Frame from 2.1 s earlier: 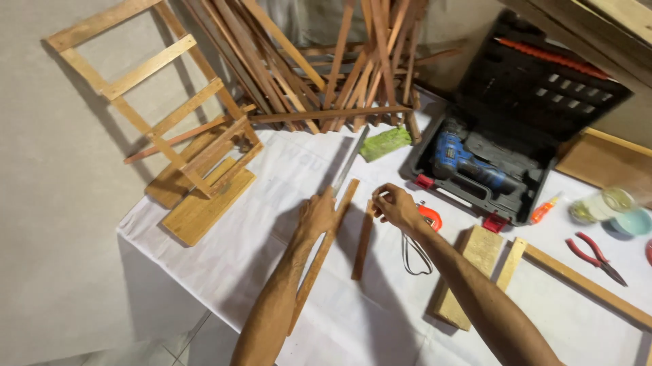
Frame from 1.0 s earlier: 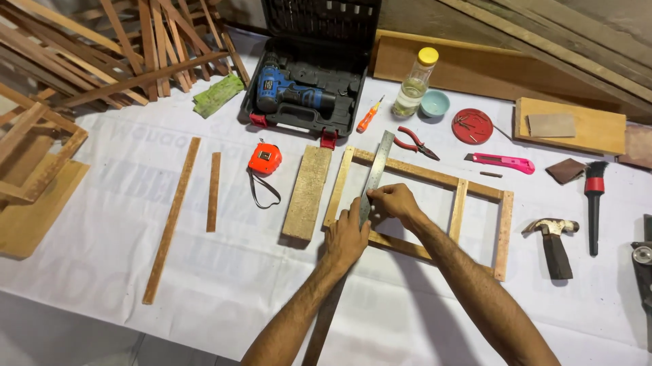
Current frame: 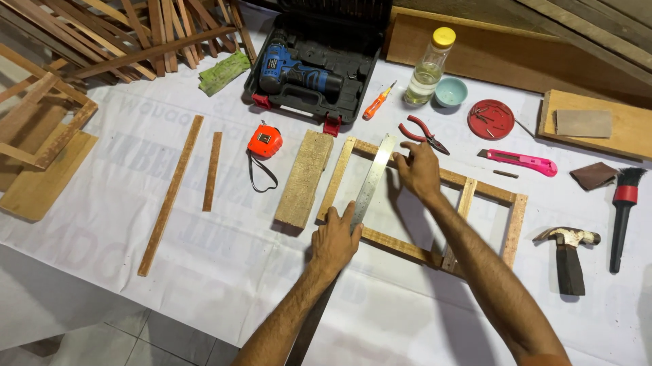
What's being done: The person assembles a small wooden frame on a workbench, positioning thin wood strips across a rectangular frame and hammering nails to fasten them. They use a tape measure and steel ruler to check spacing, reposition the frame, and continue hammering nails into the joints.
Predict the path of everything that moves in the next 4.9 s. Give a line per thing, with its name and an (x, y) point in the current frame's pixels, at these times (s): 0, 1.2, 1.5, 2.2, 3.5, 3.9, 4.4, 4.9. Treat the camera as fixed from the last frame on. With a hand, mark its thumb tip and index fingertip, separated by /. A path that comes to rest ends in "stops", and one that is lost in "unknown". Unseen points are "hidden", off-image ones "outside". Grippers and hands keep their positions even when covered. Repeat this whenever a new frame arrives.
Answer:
long steel ruler: (335, 262) (360, 203) (360, 202) (342, 262) (346, 255) stops
small white chalk piece: hidden hidden hidden hidden (391, 158) (392, 155) (389, 191) (368, 221)
left hand: (362, 227)/(350, 204) (371, 203)/(362, 188) (370, 204)/(361, 190) (362, 200)/(360, 194) (367, 200)/(371, 172) (366, 199)/(370, 173) (370, 186)/(371, 184) (351, 220)/(372, 186)
right hand: (395, 155)/(402, 147) (392, 150)/(391, 147) (390, 151)/(390, 148) (387, 153)/(388, 151) (396, 159)/(392, 154) (395, 153)/(393, 150) (394, 190)/(392, 184) (371, 226)/(368, 221)

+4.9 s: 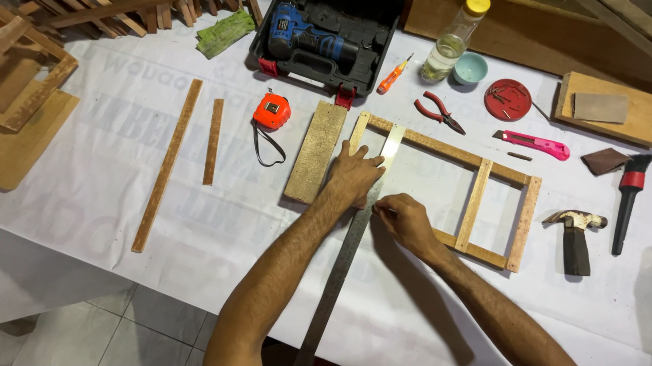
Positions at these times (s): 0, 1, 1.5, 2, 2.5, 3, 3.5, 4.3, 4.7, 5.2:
long steel ruler: (350, 244) (353, 242) (353, 242) (338, 239) (244, 202) (148, 160) (151, 158) (138, 152) stops
small white chalk piece: (375, 207) hidden hidden hidden (278, 118) (186, 79) hidden hidden hidden hidden
left hand: (356, 205)/(380, 171) (357, 202)/(381, 172) (364, 209)/(382, 171) (371, 190)/(370, 160) (274, 144)/(271, 119) (176, 101)/(177, 76) (170, 95)/(170, 74) (237, 101)/(240, 92) (323, 115)/(325, 106) (450, 131)/(455, 119)
right hand: (378, 212)/(375, 207) (378, 216)/(378, 209) (398, 208)/(395, 196) (386, 180)/(377, 181) (279, 120)/(276, 118) (182, 78)/(184, 81) (171, 75)/(176, 78) (252, 98)/(255, 92) (331, 113)/(334, 105) (472, 119)/(477, 114)

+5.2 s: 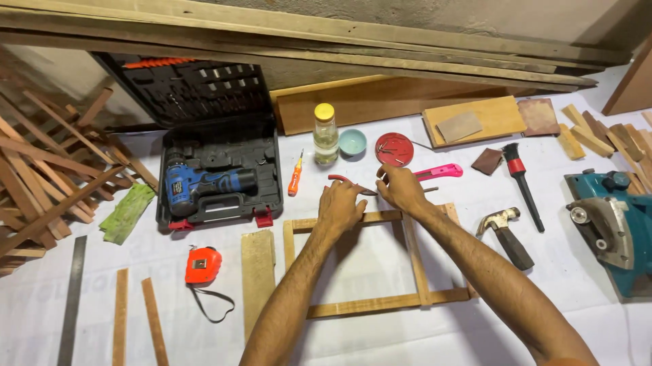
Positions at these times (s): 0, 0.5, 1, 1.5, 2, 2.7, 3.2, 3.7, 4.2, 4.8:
rectangular wooden frame: (377, 262) (377, 262) (380, 267) (392, 262) (343, 269) (400, 264) (379, 257) (368, 256) (356, 259) (361, 256)
thick wooden block: (259, 280) (259, 280) (259, 280) (259, 280) (259, 280) (341, 275) (338, 267) stops
left hand: (364, 203)/(364, 191) (367, 195)/(363, 186) (322, 231)/(316, 220) (307, 272)/(294, 255) (266, 279)/(234, 259) (330, 276)/(306, 255) (292, 267)/(290, 263) (286, 265)/(281, 259) (244, 271)/(225, 262) (150, 315)/(137, 314)
right hand: (377, 183)/(380, 177) (394, 162)/(398, 161) (399, 223)/(420, 211) (415, 241)/(418, 219) (365, 249)/(367, 227) (420, 244)/(422, 222) (395, 234)/(393, 212) (384, 236)/(389, 210) (322, 243)/(326, 224) (171, 308)/(180, 293)

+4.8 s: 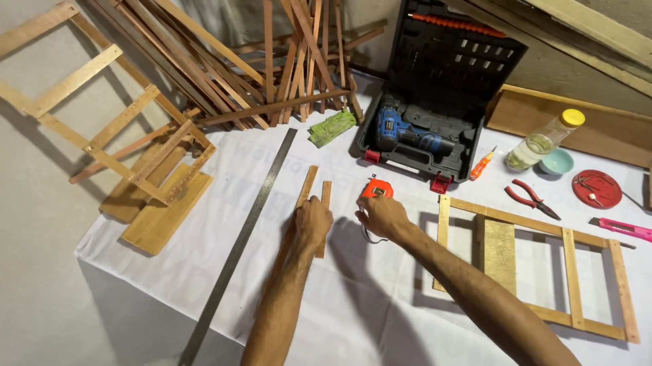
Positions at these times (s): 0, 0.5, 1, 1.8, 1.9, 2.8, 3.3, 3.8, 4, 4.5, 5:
rectangular wooden frame: (530, 264) (530, 264) (530, 264) (530, 264) (530, 264) (545, 260) (556, 266) (536, 256) stops
short thin wood strip: (324, 218) (356, 208) (483, 217) (509, 254) (509, 254) (514, 257) (530, 263) (516, 260) stops
left hand: (328, 211)/(317, 206) (362, 199)/(347, 193) (490, 213)/(474, 205) (498, 301)/(496, 286) (499, 301)/(497, 288) (504, 212)/(499, 205) (524, 211)/(521, 195) (591, 201)/(584, 198) (590, 189)/(584, 186) (593, 179)/(591, 174) (603, 178)/(608, 169)
right hand: (359, 213)/(365, 206) (361, 212)/(358, 206) (481, 221)/(475, 222) (508, 254)/(505, 250) (507, 253)/(506, 251) (517, 255)/(515, 257) (543, 255)/(539, 250) (610, 208)/(606, 206) (604, 191)/(602, 189) (588, 177)/(591, 178) (592, 181)/(605, 178)

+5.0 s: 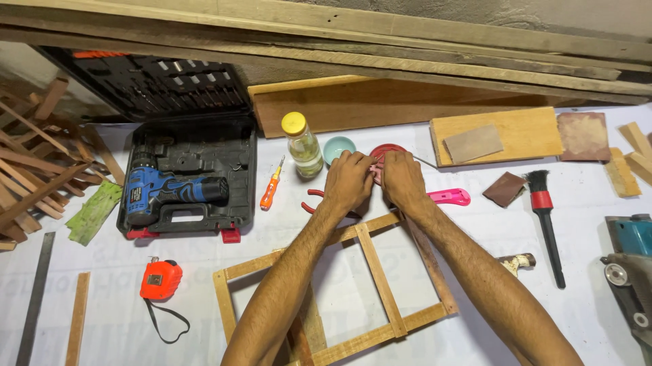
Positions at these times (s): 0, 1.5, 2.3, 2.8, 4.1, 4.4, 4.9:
claw hammer with black handle: (517, 266) (502, 259) (348, 256) (308, 237) (300, 243) stops
small metal nails: (375, 168) hidden (268, 248) (267, 240) (274, 244) (277, 244) (271, 249)
left hand: (372, 173)/(374, 162) (498, 305)/(497, 298) (261, 262)/(258, 254) (255, 251)/(256, 243) (264, 252)/(263, 246) (266, 252)/(265, 246) (263, 259)/(263, 253)
right hand: (378, 170)/(389, 161) (504, 289)/(526, 275) (318, 314)/(329, 310) (270, 274)/(291, 261) (271, 271)/(289, 255) stops

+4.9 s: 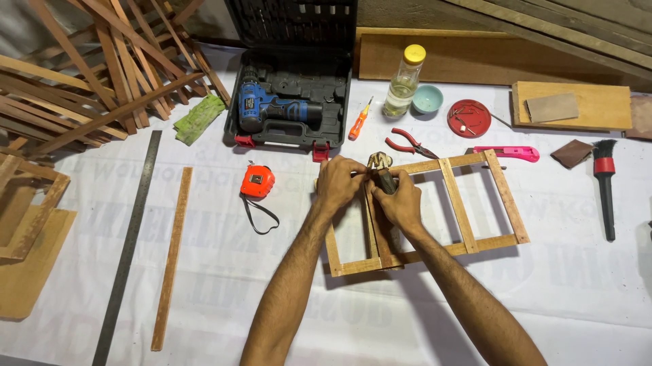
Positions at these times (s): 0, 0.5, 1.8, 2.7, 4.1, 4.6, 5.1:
claw hammer with black handle: (385, 178) (384, 184) (400, 181) (384, 185) (396, 186) (387, 189) (378, 190)
small metal nails: (368, 173) (363, 177) hidden hidden (355, 188) stops
left hand: (367, 176)/(367, 172) (364, 177)/(363, 175) (370, 190)/(360, 190) (367, 186)/(360, 189) stops
right hand: (373, 187)/(389, 177) (379, 191)/(389, 186) (395, 191)/(400, 182) (382, 201)/(388, 184) (392, 198)/(396, 183) (384, 202)/(388, 185) (377, 203)/(381, 183)

